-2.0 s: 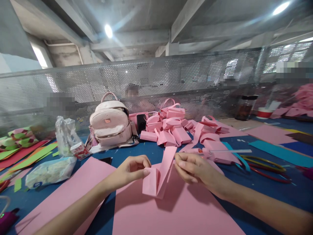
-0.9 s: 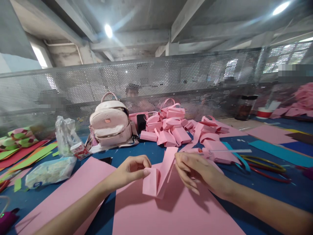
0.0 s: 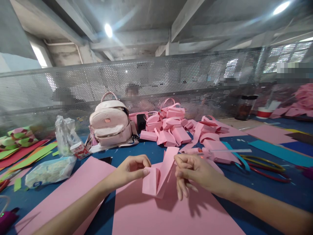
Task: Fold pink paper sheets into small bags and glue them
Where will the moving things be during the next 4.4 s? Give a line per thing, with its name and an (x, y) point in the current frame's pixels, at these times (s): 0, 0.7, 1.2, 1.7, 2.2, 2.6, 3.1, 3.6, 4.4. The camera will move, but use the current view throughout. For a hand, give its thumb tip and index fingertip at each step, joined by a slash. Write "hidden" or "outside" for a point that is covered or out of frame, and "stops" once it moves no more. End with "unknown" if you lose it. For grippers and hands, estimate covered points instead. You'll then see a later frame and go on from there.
small folded pink paper bag: (158, 178) (158, 176) (157, 176) (157, 175) (157, 175) (158, 175) (156, 178) (157, 184) (158, 186)
left hand: (152, 170)/(146, 175) (153, 168)/(145, 175) (153, 168)/(145, 174) (152, 168)/(145, 174) (152, 168)/(145, 174) (152, 168)/(145, 174) (152, 168)/(146, 174) (157, 173)/(148, 181) (160, 175)/(153, 185)
right hand: (171, 169)/(186, 170) (173, 159)/(184, 175) (175, 156)/(183, 173) (172, 160)/(181, 172) (173, 165)/(179, 172) (174, 173)/(176, 173) (165, 172)/(162, 166) (162, 175)/(165, 174) (161, 173)/(162, 174)

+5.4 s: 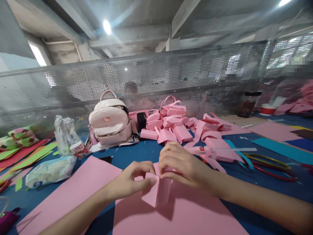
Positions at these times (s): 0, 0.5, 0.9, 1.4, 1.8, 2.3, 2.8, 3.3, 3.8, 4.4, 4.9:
small folded pink paper bag: (157, 188) (157, 189) (158, 189) (158, 186) (138, 144) (152, 160) stops
left hand: (161, 177)/(152, 186) (161, 178)/(152, 187) (161, 179)/(152, 188) (159, 174)/(150, 184) (137, 153)/(133, 161) (158, 177)/(162, 176) (161, 180)/(162, 184) (158, 181)/(161, 186) (157, 181)/(161, 187) (157, 179)/(159, 183) (150, 173)/(155, 175)
right hand: (161, 174)/(162, 175) (160, 174)/(161, 175) (161, 174)/(161, 175) (161, 169)/(158, 170) (168, 170)/(155, 167) (172, 195)/(160, 186) (175, 190)/(161, 185) (175, 190)/(160, 185) (176, 191)/(159, 185) (176, 189)/(159, 184) (177, 189)/(159, 183)

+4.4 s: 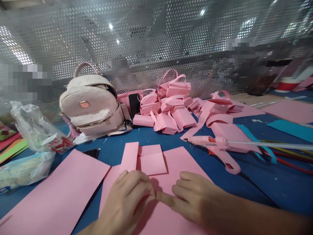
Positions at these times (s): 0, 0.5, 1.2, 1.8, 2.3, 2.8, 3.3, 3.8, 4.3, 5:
small folded pink paper bag: (145, 159) (145, 159) (145, 159) (145, 159) (145, 159) (145, 159) (145, 159) (140, 165) (141, 164) (140, 172)
left hand: (150, 189)/(153, 194) (140, 179)/(148, 183) (142, 183)/(143, 185) (157, 206)/(152, 198) (155, 202)/(151, 211) (154, 202)/(150, 213) (126, 164)/(132, 158) (128, 165)/(135, 156) (128, 168)/(133, 157) (136, 181)/(135, 163)
right hand: (177, 198)/(154, 192) (178, 196)/(153, 190) (178, 199)/(152, 192) (178, 200)/(151, 201) (173, 201)/(149, 205) (173, 201)/(150, 205) (173, 210)/(156, 209) (155, 174)/(153, 175) (156, 170)/(151, 167) (158, 172)/(155, 173)

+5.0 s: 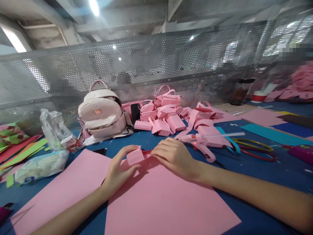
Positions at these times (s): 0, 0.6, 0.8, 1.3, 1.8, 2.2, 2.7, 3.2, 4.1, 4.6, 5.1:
small folded pink paper bag: (142, 155) (140, 156) (142, 159) (144, 162) stops
left hand: (139, 162)/(138, 149) (135, 161)/(136, 150) (137, 163)/(138, 151) (137, 165)/(141, 152) (139, 166)/(143, 161) (138, 166)/(141, 166) (137, 167)/(141, 169) (137, 166)/(140, 168) (138, 168)/(139, 170) (138, 168)/(141, 172) (138, 170)/(142, 172)
right hand: (154, 154)/(152, 156) (154, 153)/(152, 156) (152, 156)/(151, 159) (151, 160)/(152, 162) (150, 161)/(152, 163) (150, 161)/(152, 163) (150, 162)/(151, 164) (149, 163)/(152, 165) (148, 166)/(152, 168) (148, 168)/(151, 169) (147, 170)/(149, 171)

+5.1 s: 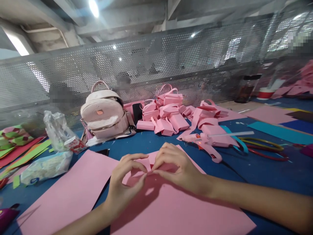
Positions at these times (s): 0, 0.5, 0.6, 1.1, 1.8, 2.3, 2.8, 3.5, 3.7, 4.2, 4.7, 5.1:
small folded pink paper bag: (148, 166) (150, 167) (149, 166) (149, 166) (148, 164) (149, 163) (151, 164) (152, 165) (155, 165) (157, 167) (159, 171) (159, 172)
left hand: (142, 171)/(146, 173) (142, 173)/(147, 175) (142, 173)/(147, 176) (143, 173)/(148, 176) (140, 171)/(143, 171) (137, 167)/(142, 169) (136, 166)/(139, 167) (139, 165)/(139, 155) (145, 165)/(145, 153) (147, 164)/(146, 160) (150, 173)/(150, 160) (149, 175)/(152, 162)
right hand: (151, 172)/(154, 172) (152, 174)/(154, 175) (152, 174)/(153, 175) (152, 174)/(154, 176) (153, 168)/(155, 170) (156, 162)/(158, 163) (157, 159)/(160, 160) (157, 157)/(159, 160) (157, 156)/(159, 158) (159, 153)/(159, 156) (158, 165)/(154, 163) (156, 165)/(156, 166)

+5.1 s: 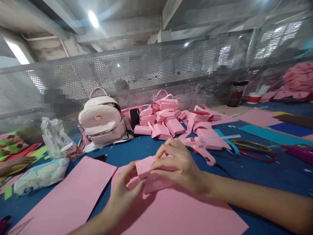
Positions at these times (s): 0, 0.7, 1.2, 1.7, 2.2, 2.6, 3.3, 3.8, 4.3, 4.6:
small folded pink paper bag: (155, 176) (154, 174) (154, 175) (153, 174) (155, 179) (163, 185) (164, 184) (142, 159) (138, 146) (138, 146)
left hand: (146, 179)/(148, 166) (146, 175)/(146, 164) (145, 177)/(147, 166) (145, 174)/(145, 162) (146, 169)/(147, 161) (148, 171)/(152, 165) (150, 172)/(151, 162) (133, 156)/(132, 149) (152, 189)/(157, 173) (147, 181)/(154, 177)
right hand: (151, 169)/(151, 170) (152, 167)/(152, 164) (152, 167)/(153, 168) (153, 162)/(153, 165) (154, 164)/(150, 169) (155, 162)/(154, 167) (155, 155)/(155, 161) (154, 152)/(156, 155) (149, 179)/(148, 170) (144, 181)/(140, 169)

